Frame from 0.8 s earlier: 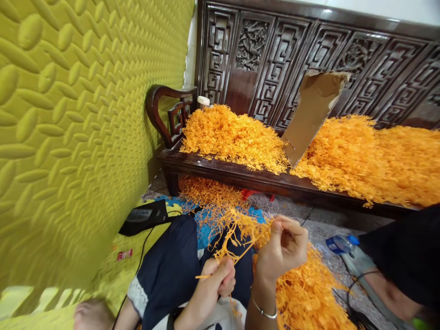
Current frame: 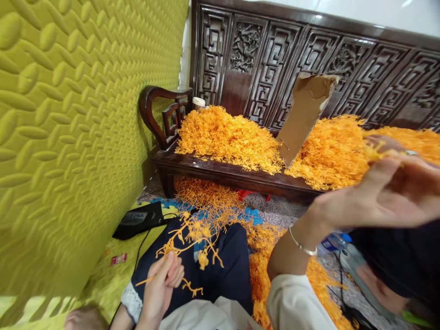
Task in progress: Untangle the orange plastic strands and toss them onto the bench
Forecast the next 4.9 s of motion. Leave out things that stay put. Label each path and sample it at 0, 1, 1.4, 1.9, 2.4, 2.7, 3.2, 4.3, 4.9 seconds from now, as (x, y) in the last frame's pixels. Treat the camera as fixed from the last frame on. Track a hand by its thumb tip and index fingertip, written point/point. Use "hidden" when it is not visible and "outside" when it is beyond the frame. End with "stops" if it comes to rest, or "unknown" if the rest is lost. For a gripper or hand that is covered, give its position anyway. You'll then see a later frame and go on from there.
branched orange plastic strand bunch: (187, 240) (207, 195) (209, 201) (223, 209) (222, 206) (216, 202) (182, 194) (196, 190) (210, 195)
left hand: (173, 251)/(169, 278) (221, 218)/(214, 210) (217, 220)/(213, 215) (219, 223)/(218, 221) (207, 225)/(213, 215) (203, 228)/(209, 216) (182, 204)/(180, 203) (190, 201)/(204, 205) (206, 202)/(212, 211)
right hand: (381, 156)/(402, 166) (226, 215)/(231, 217) (230, 224)/(228, 216) (227, 218)/(227, 218) (224, 217)/(222, 223) (217, 214)/(215, 220) (225, 215)/(224, 212) (267, 148)/(280, 142) (221, 204)/(220, 199)

